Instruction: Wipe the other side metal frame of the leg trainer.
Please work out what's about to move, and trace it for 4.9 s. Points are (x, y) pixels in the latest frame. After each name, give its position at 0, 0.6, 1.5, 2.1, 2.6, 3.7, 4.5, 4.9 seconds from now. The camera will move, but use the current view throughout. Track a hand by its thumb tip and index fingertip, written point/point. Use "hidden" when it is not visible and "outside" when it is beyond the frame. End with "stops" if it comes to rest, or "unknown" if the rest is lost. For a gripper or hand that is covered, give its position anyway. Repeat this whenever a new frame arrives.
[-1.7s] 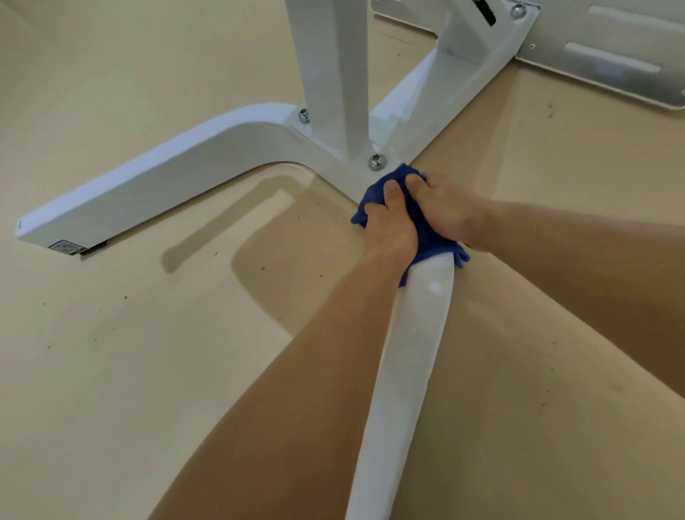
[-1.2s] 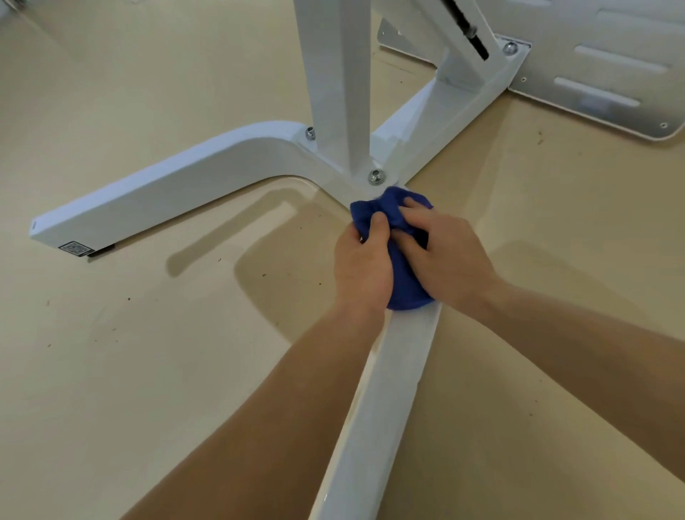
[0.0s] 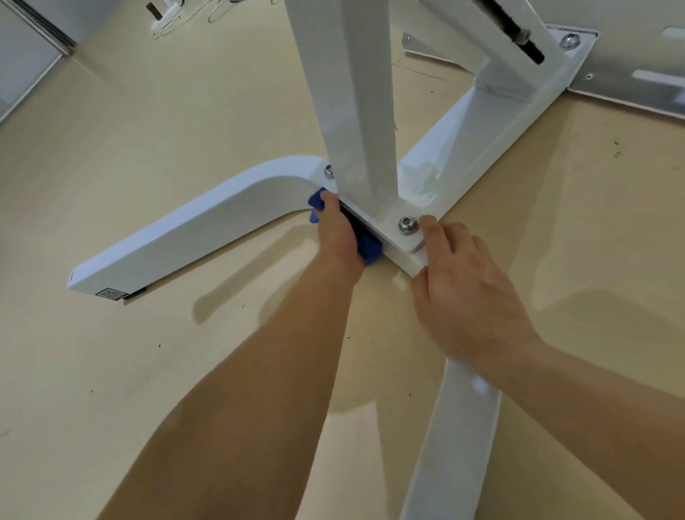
blue cleaning cloth: (351, 227) (392, 267) (335, 212) (431, 358) (457, 360) (472, 322) (462, 291) (414, 226)
left hand: (336, 182)/(356, 200) (366, 236)/(395, 230) (319, 185)/(330, 186) (448, 337)/(451, 307) (470, 348)/(442, 316) (455, 295)/(459, 313) (424, 268)/(432, 300) (391, 217)/(383, 232)
right hand: (429, 273)/(424, 223) (436, 263)/(429, 220) (447, 267)/(436, 224) (465, 277)/(439, 255) (482, 354)/(480, 338) (486, 301)/(463, 309) (478, 255)/(452, 249) (419, 206)/(411, 231)

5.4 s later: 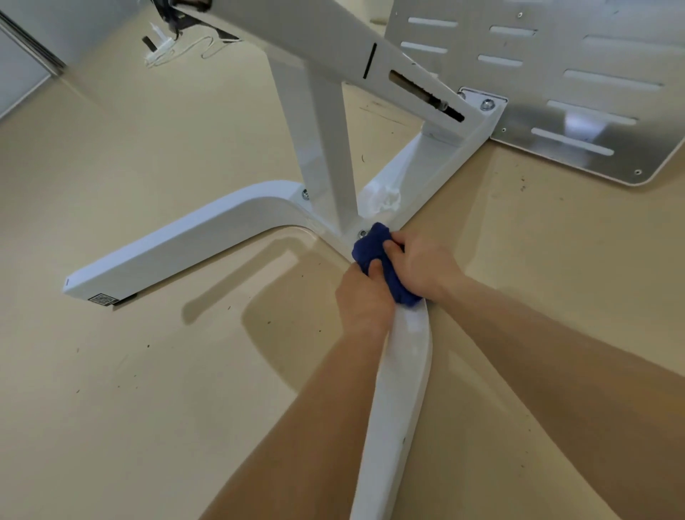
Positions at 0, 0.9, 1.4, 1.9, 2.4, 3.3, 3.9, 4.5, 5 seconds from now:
blue cleaning cloth: (384, 262) (317, 122) (343, 160) (350, 146) (345, 152) (331, 165) (325, 148) (330, 169) (342, 282)
left hand: (374, 261)/(379, 276) (288, 100)/(276, 75) (332, 120)/(276, 93) (330, 115)/(271, 91) (326, 126)/(274, 94) (298, 129)/(304, 121) (264, 72)/(266, 57) (289, 121)/(274, 97) (329, 245)/(332, 251)
right hand: (390, 239)/(385, 252) (334, 94)/(336, 94) (375, 244)/(374, 222) (379, 292)/(395, 257) (385, 293)/(394, 253) (384, 286)/(392, 254) (385, 292)/(393, 254) (385, 290)/(393, 253) (392, 286)/(401, 256)

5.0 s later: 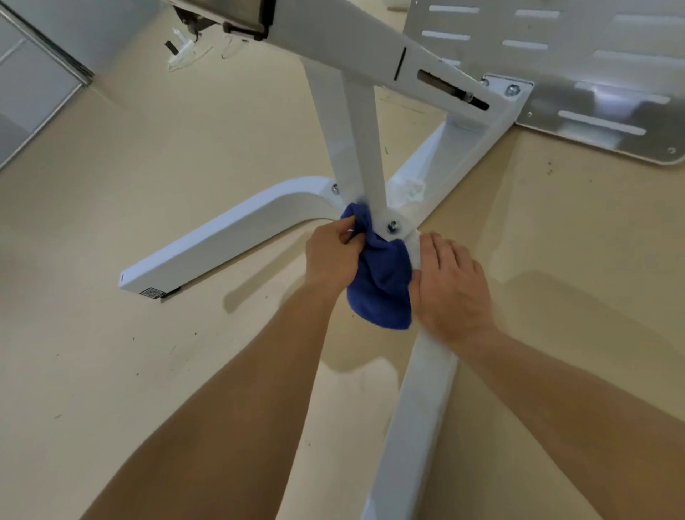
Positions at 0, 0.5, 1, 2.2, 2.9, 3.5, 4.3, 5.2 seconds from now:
blue cleaning cloth: (376, 270) (481, 460) hidden hidden hidden hidden hidden hidden
left hand: (363, 237)/(365, 243) (493, 401)/(506, 402) unknown
right hand: (423, 273)/(431, 244) (482, 472)/(489, 355) unknown

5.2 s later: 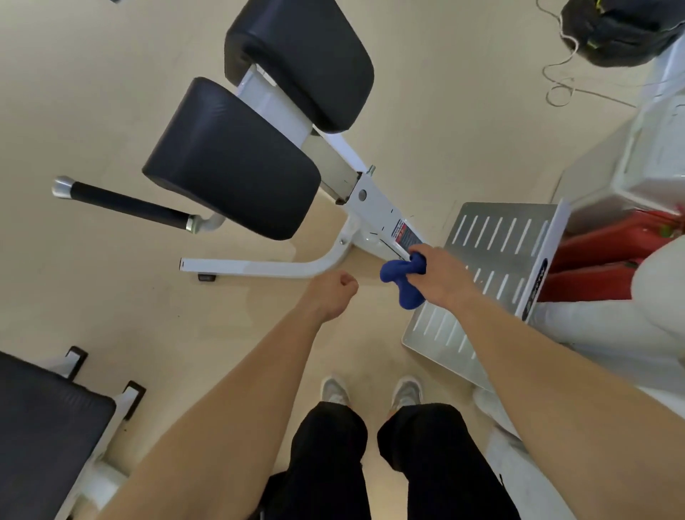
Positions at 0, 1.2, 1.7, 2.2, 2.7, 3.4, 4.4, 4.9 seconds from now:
blue cleaning cloth: (404, 278) (371, 233) (358, 213) (354, 207) (354, 206) (368, 217) (374, 225) (368, 224)
left hand: (353, 284)/(355, 288) (348, 228)/(349, 230) (342, 214)/(337, 223) (349, 211)/(350, 206) (347, 214)/(350, 207) (362, 224)/(358, 217) (370, 231)/(351, 221) (353, 217)/(354, 222)
right hand: (413, 276)/(413, 270) (383, 230)/(392, 224) (372, 206)/(370, 190) (356, 207)/(362, 178) (358, 205)/(365, 178) (375, 214)/(382, 190) (378, 224)/(391, 200) (362, 222)/(380, 192)

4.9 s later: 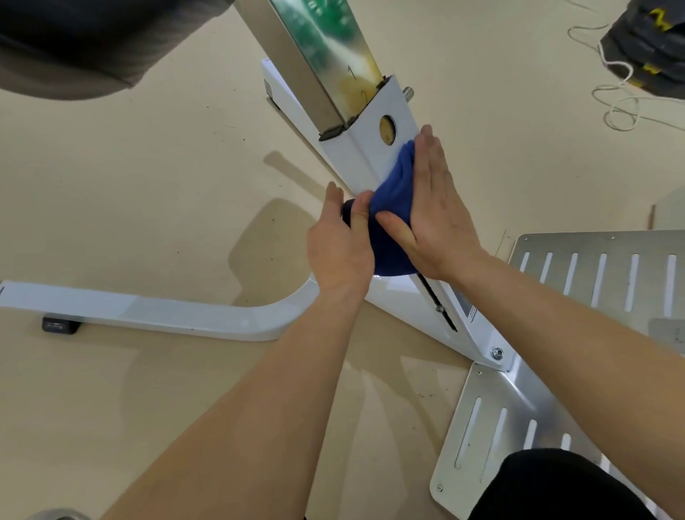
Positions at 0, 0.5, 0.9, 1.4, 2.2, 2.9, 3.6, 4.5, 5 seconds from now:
blue cleaning cloth: (390, 212) (380, 196) (387, 194) (413, 241) (444, 301) (431, 272) (464, 323) (483, 302) (494, 326)
left hand: (357, 191)/(357, 208) (355, 212)/(358, 223) (363, 200)/(371, 206) (387, 236)/(392, 261) (423, 294)/(417, 311) (409, 271)/(420, 287) (470, 325)/(458, 329) (475, 283)/(480, 259) (488, 326)/(494, 297)
right hand: (378, 206)/(421, 143) (374, 195)/(413, 128) (378, 198)/(414, 137) (405, 239)/(440, 186) (441, 298)/(470, 261) (427, 271)/(458, 231) (470, 306)/(472, 281) (477, 318)/(484, 294) (484, 339)/(487, 322)

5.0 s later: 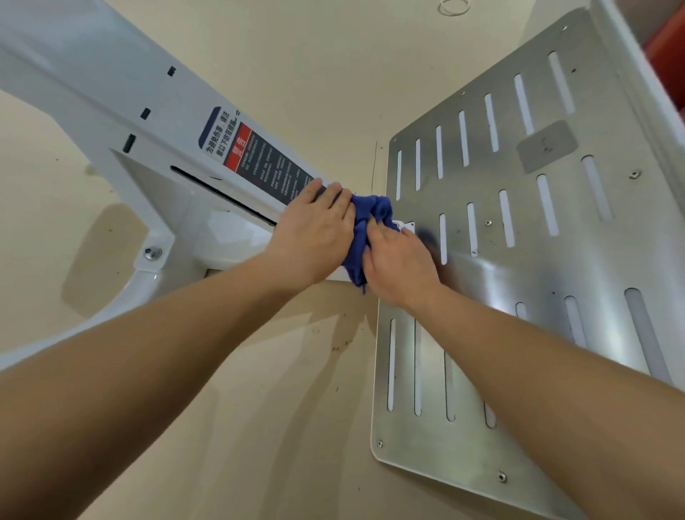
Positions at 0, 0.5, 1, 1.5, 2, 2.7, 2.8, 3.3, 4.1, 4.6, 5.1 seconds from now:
blue cleaning cloth: (366, 231) (359, 257) (263, 268) (244, 237) (256, 235) (281, 266) (270, 267) (228, 258) (268, 254) (249, 248) (273, 262)
left hand: (347, 228)/(349, 196) (325, 253)/(330, 260) (222, 276)/(225, 258) (227, 246)/(219, 230) (229, 240)/(220, 224) (257, 272)/(249, 267) (246, 275)/(235, 269) (211, 277)/(205, 279) (270, 301)/(256, 265) (251, 293)/(237, 260) (259, 271)/(258, 279)
right hand: (366, 251)/(366, 233) (364, 276)/(369, 271) (286, 292)/(274, 261) (249, 251)/(247, 221) (252, 268)/(253, 234) (288, 308)/(283, 265) (283, 302)/(267, 263) (232, 274)/(216, 250) (285, 272)/(273, 248) (266, 272)/(253, 249) (301, 303)/(285, 273)

